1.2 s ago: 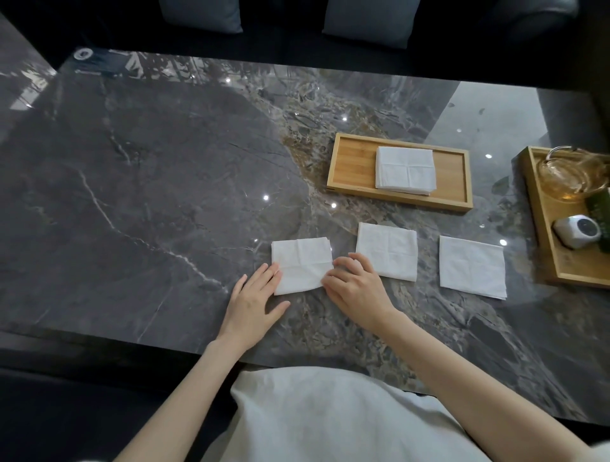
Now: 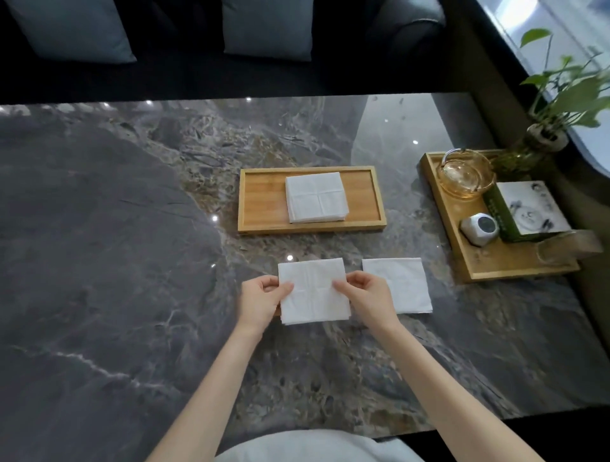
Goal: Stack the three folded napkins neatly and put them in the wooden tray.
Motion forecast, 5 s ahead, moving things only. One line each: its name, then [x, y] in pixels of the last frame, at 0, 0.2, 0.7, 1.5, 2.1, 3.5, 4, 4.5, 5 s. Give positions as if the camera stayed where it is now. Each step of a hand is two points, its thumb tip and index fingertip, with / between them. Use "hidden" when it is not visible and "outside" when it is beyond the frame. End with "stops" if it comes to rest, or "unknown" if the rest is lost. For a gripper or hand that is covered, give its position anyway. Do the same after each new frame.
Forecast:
folded white napkin: [314, 291] [312, 288] [311, 289] [313, 285] [381, 281] [394, 284] [394, 285] [394, 272] [336, 198]
left hand: [291, 284]/[291, 286] [291, 277]/[284, 281] [287, 276]/[275, 277] [297, 286]/[288, 288] [369, 293]/[363, 274] [377, 277]/[355, 268] [381, 286]/[365, 267] [382, 272]/[368, 258] [325, 197]/[322, 188]
right hand: [332, 280]/[335, 286] [331, 279]/[336, 285] [339, 271]/[347, 269] [335, 285]/[334, 283] [406, 282]/[401, 270] [430, 272]/[432, 269] [416, 291]/[422, 281] [417, 274]/[418, 266] [353, 191]/[354, 187]

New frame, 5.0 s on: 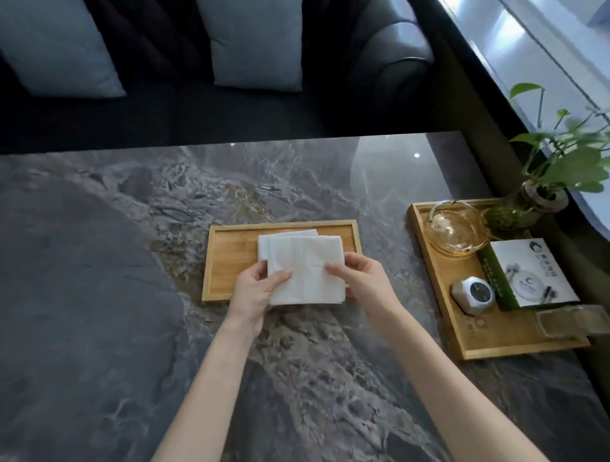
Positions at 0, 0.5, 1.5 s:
folded white napkin: [306, 271] [291, 256] [292, 258]
left hand: [293, 270]/[290, 259] [279, 257]/[264, 254] [262, 249]/[261, 249]
right hand: [325, 263]/[326, 259] [308, 245]/[316, 247] [322, 250]/[319, 254]

